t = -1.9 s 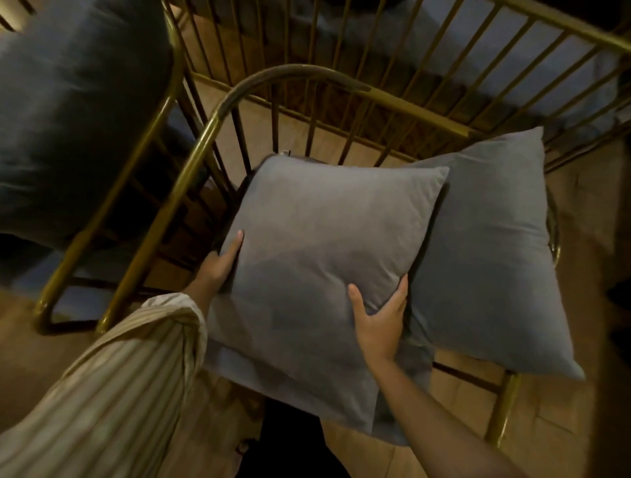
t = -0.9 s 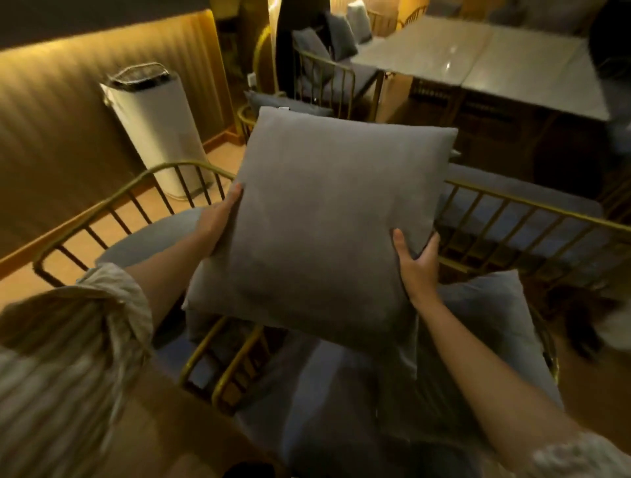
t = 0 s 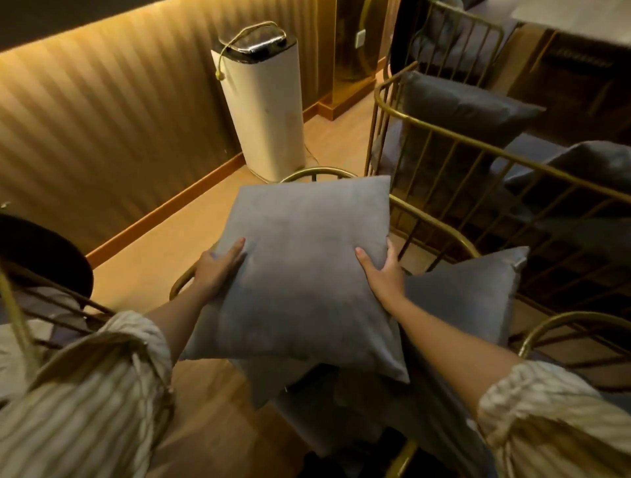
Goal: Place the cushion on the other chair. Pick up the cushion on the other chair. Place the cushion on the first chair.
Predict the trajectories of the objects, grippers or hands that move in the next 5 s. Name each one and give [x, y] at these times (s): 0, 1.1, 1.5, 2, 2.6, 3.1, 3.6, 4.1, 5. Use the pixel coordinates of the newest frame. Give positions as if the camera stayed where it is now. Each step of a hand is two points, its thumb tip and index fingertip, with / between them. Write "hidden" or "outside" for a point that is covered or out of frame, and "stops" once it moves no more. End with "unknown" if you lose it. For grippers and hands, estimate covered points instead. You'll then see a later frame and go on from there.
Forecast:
grey velvet cushion: [306, 276] [313, 261] stops
left hand: [243, 236]/[224, 256] [559, 355]/[552, 312] outside outside outside outside outside outside/[559, 458] [271, 315]/[248, 298]
right hand: [357, 247]/[385, 236] outside outside outside outside outside outside outside [405, 328]/[409, 317]

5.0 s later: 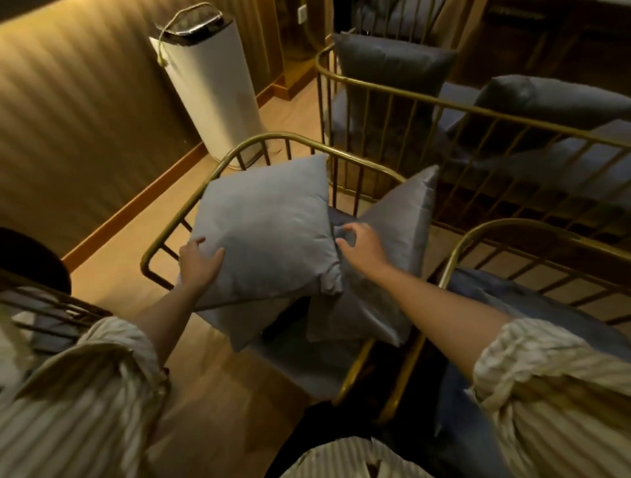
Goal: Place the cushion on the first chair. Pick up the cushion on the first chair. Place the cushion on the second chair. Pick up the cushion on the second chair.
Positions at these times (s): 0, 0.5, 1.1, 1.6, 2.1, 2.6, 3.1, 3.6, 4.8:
grey velvet cushion: [268, 232] [268, 244] [296, 194] [494, 173] outside outside outside outside outside
grey velvet cushion: [389, 261] [389, 261] [389, 261] [389, 261] [389, 261] [389, 261] [389, 261] [389, 261] [376, 267]
left hand: [224, 252]/[203, 242] [195, 231]/[196, 257] [209, 178]/[212, 204] [397, 116]/[385, 133] outside/[584, 177] outside/[584, 202] [619, 241]/[553, 225] [516, 247]/[502, 240] [342, 263]/[331, 272]
right hand: [337, 241]/[343, 234] [300, 214]/[326, 219] [335, 178]/[358, 173] [626, 188]/outside outside outside outside outside/[627, 311] [388, 253]/[411, 255]

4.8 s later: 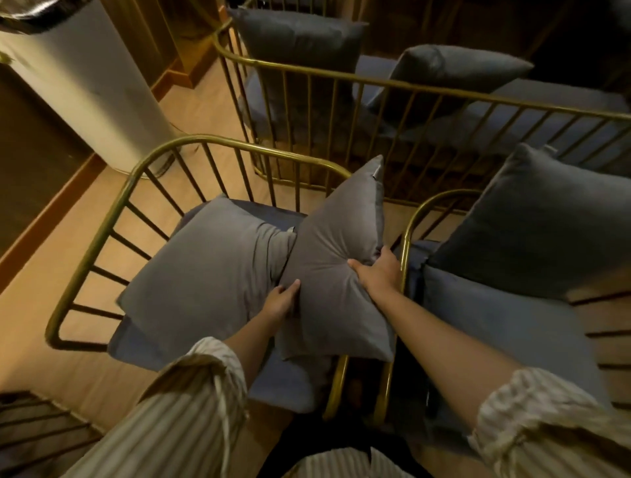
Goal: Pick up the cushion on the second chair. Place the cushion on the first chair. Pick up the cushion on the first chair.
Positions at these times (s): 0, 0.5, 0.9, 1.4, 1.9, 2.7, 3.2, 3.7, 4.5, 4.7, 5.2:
grey velvet cushion: [335, 271] [366, 279] [385, 296] [485, 332] [474, 343] [498, 326] stops
flat grey cushion: [207, 276] [207, 276] [207, 276] [207, 276] [207, 276] [207, 276] [207, 276] [213, 292] [225, 305] [228, 305] [231, 307]
left hand: [300, 278]/[289, 287] [308, 251]/[288, 261] [331, 264]/[314, 280] [508, 319]/[456, 310] [548, 380]/[481, 325] [267, 368]/[232, 353] [165, 339]/[144, 341] [169, 321]/[145, 328] [173, 285]/[158, 280] [175, 288]/[159, 281] [184, 305]/[162, 291]
right hand: [347, 259]/[369, 254] [410, 267]/[432, 253] [496, 323]/[498, 305] outside [585, 398]/[611, 344] [378, 336]/[389, 310] [265, 287]/[289, 277] [267, 248]/[297, 243] [278, 344]/[282, 347] [271, 346]/[280, 343] [280, 353]/[296, 343]

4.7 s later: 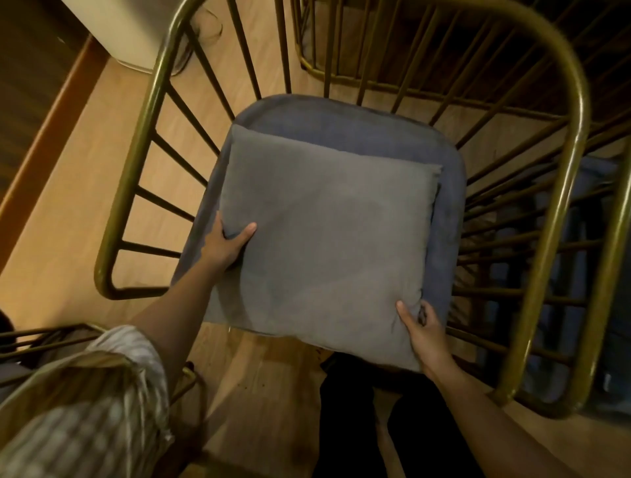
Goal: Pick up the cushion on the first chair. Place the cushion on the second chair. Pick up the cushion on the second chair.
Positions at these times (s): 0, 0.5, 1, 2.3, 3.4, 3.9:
grey velvet cushion: outside outside outside [578, 294] [365, 162] [368, 143]
flat grey cushion: [323, 244] [329, 247] [328, 228] stops
left hand: [259, 221]/[227, 210] [278, 245]/[238, 224] [549, 280]/[513, 254] outside [383, 28]/[320, 66] outside/[284, 12]
right hand: [399, 302]/[403, 297] [412, 313]/[425, 297] outside outside outside outside/[596, 76]

